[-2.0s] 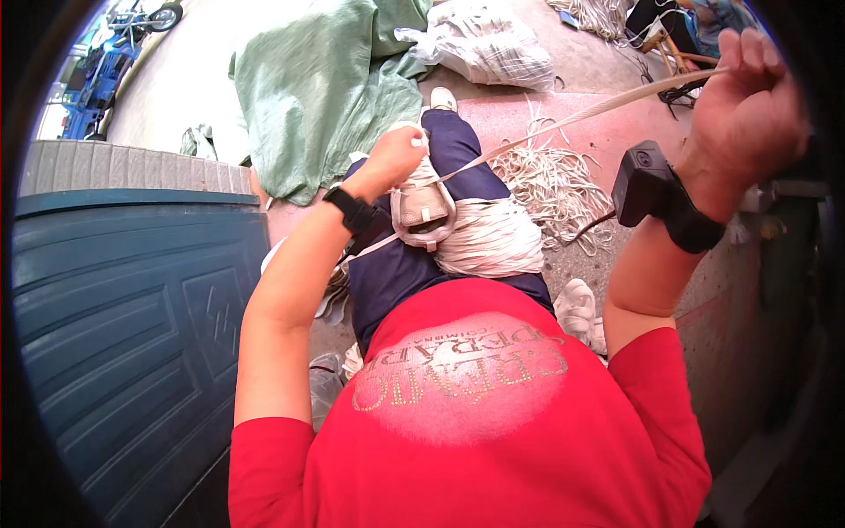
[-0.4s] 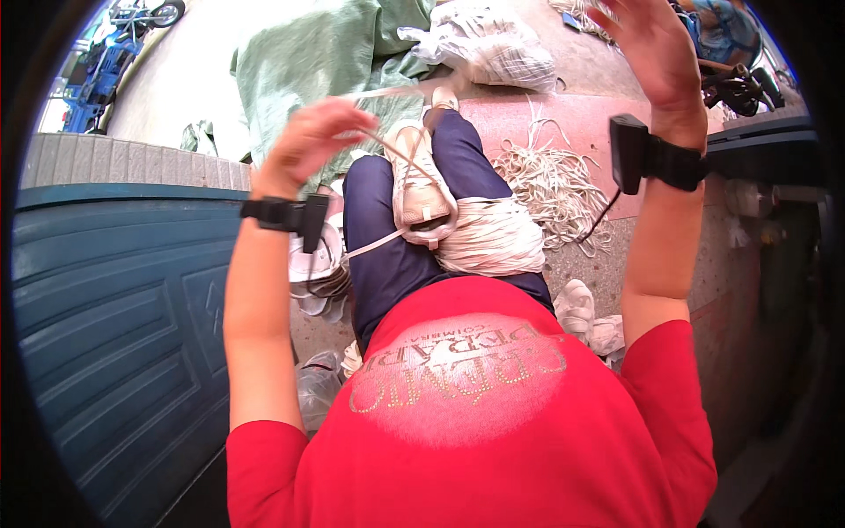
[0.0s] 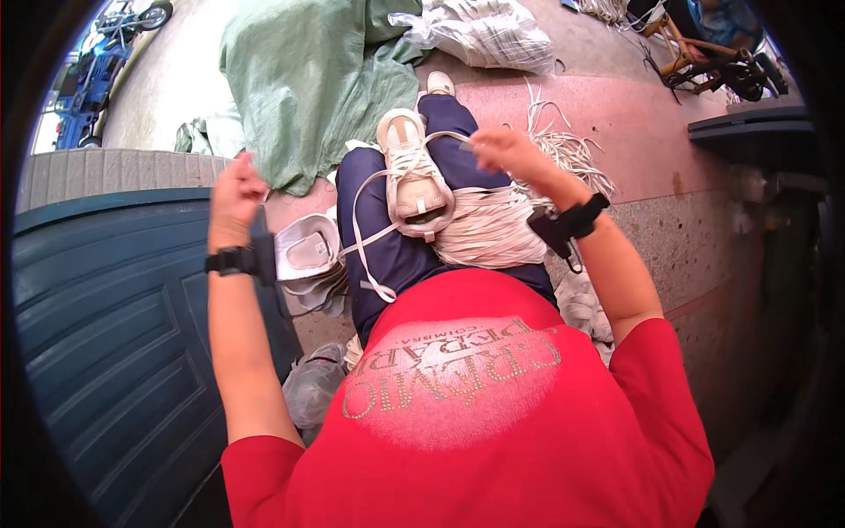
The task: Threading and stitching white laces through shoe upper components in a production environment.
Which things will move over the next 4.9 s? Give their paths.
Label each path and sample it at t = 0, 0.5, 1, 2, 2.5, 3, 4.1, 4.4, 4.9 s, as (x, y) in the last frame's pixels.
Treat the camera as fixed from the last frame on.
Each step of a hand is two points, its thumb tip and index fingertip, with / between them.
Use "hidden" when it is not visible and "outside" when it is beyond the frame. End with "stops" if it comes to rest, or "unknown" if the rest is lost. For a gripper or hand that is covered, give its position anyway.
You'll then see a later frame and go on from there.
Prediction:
white flat shoelace: (411, 161) (412, 166) (410, 164) (408, 167) (408, 160) (405, 163) (431, 156) (477, 147) (410, 164)
left hand: (249, 156)/(253, 160) (403, 267)/(399, 256) (385, 281)/(380, 270) (376, 187)/(376, 192) (396, 185)/(389, 189) (392, 197)/(389, 197) (431, 142)/(429, 140) (408, 152)/(400, 150) (384, 194)/(385, 186)
right hand: (483, 145)/(476, 149) (451, 173)/(454, 174) (445, 180)/(445, 177) (447, 187)/(443, 183) (446, 188)/(443, 184) (445, 189)/(441, 185) (434, 135)/(431, 140) outside (443, 171)/(445, 168)

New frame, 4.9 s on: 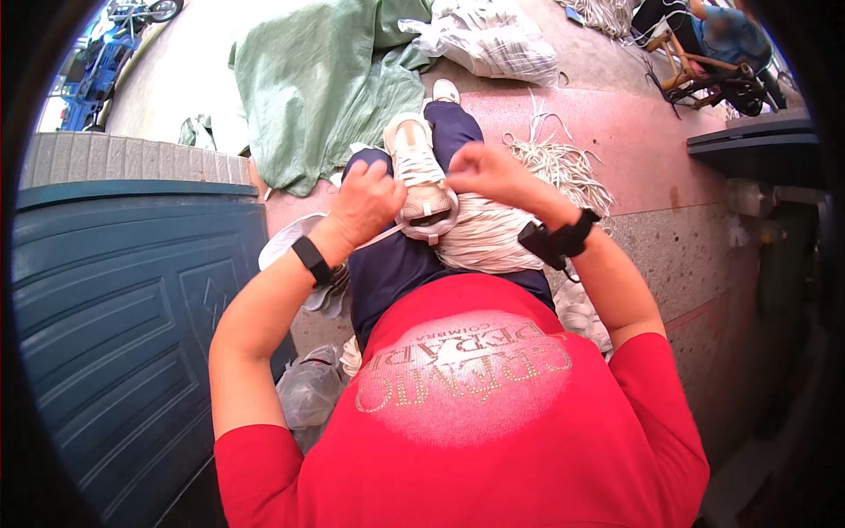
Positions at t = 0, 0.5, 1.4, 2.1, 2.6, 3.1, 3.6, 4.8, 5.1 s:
white and beige shoe upper: (421, 182) (411, 166) (422, 182) (422, 182) (420, 179) stops
white flat shoelace: (419, 166) (394, 183) (436, 149) (418, 180) (417, 177) stops
left hand: (391, 194)/(392, 187) (363, 199)/(361, 192) (381, 129)/(393, 133) (380, 196)/(383, 198) (378, 203)/(377, 204) (381, 197)/(378, 199) (387, 192)/(380, 199) (399, 203)/(400, 202) (410, 155)/(411, 155)
right hand: (451, 175)/(453, 172) (411, 200)/(412, 194) outside/(551, 7) (461, 186)/(468, 189) (455, 184)/(458, 181) (456, 188)/(461, 186) (451, 188)/(458, 187) (447, 195)/(445, 192) (420, 150)/(423, 148)

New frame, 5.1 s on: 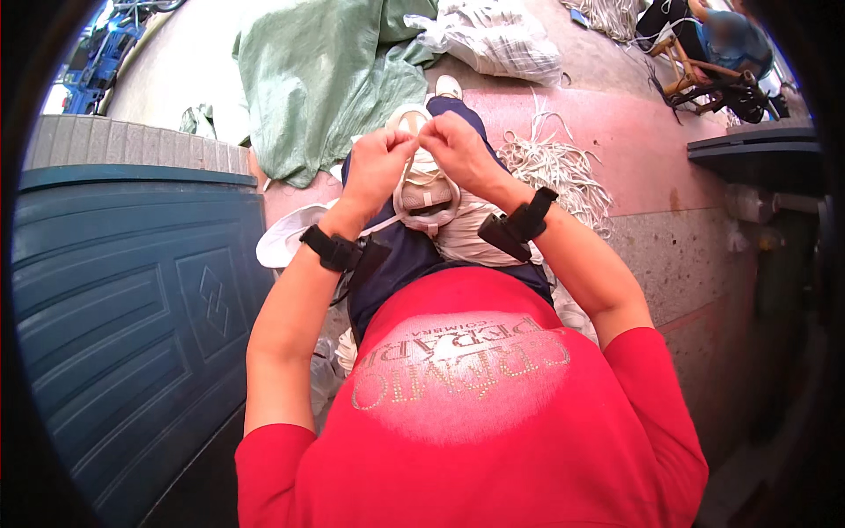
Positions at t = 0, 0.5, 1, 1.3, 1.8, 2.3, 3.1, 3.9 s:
white and beige shoe upper: (288, 238) (288, 238) (295, 228) (218, 213) (169, 255) (217, 208) (272, 193) (357, 218)
stack of white shoe uppers: (321, 275) (321, 275) (321, 275) (304, 248) (306, 227) (270, 252) (298, 225) (328, 199)
left hand: (414, 146)/(415, 147) (295, 200)/(285, 192) (266, 242)/(260, 247) (219, 191)/(217, 196) (248, 151)/(247, 151) (283, 163)/(282, 158) (302, 248)/(295, 254) (331, 229)/(309, 194)
right hand: (424, 142)/(427, 141) (492, 125)/(493, 123) (482, 185)/(481, 177) (495, 186)/(495, 188) (750, 89)/(745, 80) (326, 208)/(333, 198) (354, 214)/(358, 223) (417, 168)/(410, 175)

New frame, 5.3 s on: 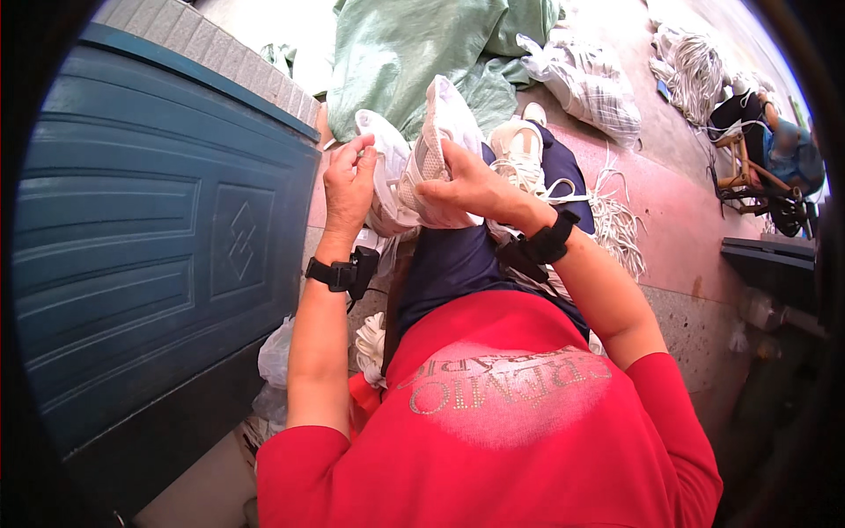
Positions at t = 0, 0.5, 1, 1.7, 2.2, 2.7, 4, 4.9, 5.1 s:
white and beige shoe upper: (444, 152) (429, 185) (462, 195) (531, 189) (526, 191) (523, 194) (531, 180) (550, 170) (550, 170)
stack of white shoe uppers: (385, 178) (373, 193) (401, 176) stops
white flat shoelace: hidden hidden hidden hidden hidden (581, 216) (581, 198) (605, 195) (669, 198)
left hand: (372, 151)/(369, 139) (348, 132)/(345, 148) (440, 116)/(441, 118) (493, 201)/(478, 195) (502, 207)/(482, 198) (491, 207)/(475, 194) (513, 196)/(497, 182) (555, 220)/(556, 220) (545, 204)/(544, 202)
right hand: (425, 187)/(426, 160) (443, 218)/(428, 208) (504, 245)/(491, 237) (558, 224)/(550, 223) (720, 240)/(727, 232) (530, 223)/(548, 225) (545, 216)/(544, 211) (703, 134)/(688, 124) (762, 144)/(745, 128)

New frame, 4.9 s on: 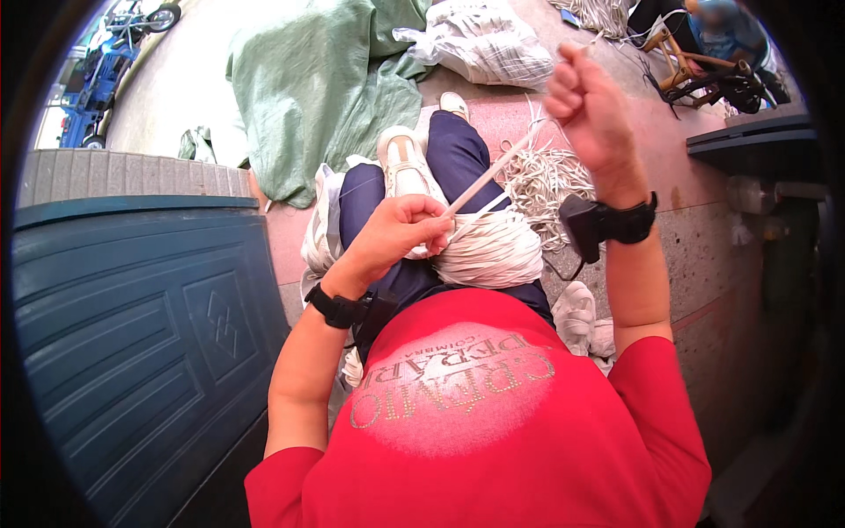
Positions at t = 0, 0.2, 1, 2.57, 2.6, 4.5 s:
white and beige shoe upper: (411, 180) (411, 180) (415, 197) (416, 196) (417, 197) (409, 196)
white flat shoelace: (486, 178) (572, 144) (409, 168) (404, 168) (405, 167) (399, 171)
left hand: (446, 224)/(453, 220) (438, 207)/(440, 204) (404, 187)/(392, 174) (398, 176)/(392, 175) (398, 176)/(391, 176) (198, 193)/(202, 188)
right hand: (582, 54)/(560, 52) (666, 31)/(638, 21) (424, 166)/(429, 170) (412, 161)/(409, 157) (415, 162)/(412, 156) (549, 110)/(538, 108)

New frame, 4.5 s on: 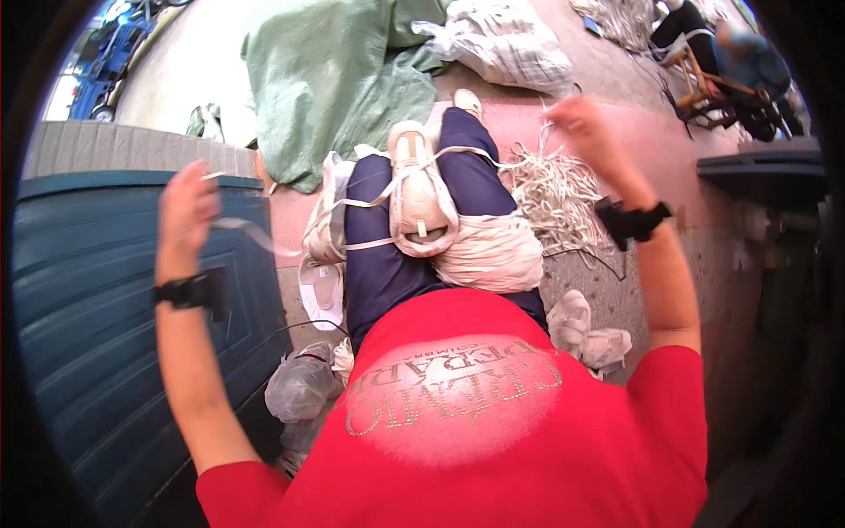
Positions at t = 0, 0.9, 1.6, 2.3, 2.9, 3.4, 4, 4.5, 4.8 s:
white and beige shoe upper: (420, 191) (430, 196) (426, 194) (430, 176) (426, 195) stops
white flat shoelace: (413, 166) (435, 165) (424, 165) (421, 169) (398, 175) (402, 149) (427, 163) (420, 164) (417, 166)
left hand: (208, 168)/(212, 163) (431, 160)/(435, 162) (411, 157)/(410, 148) (437, 201)/(430, 199) (387, 185)/(393, 175) (395, 171)/(395, 168) (400, 164)/(400, 164) (412, 177)/(403, 170) (414, 184)/(405, 173)
right hand: (569, 122)/(559, 118) (451, 164)/(448, 161) (439, 177)/(448, 170) (450, 190)/(444, 170) (413, 177)/(416, 168) (411, 149)/(420, 156) (430, 128)/(435, 145) (424, 175)/(430, 184) (424, 178)/(430, 177)

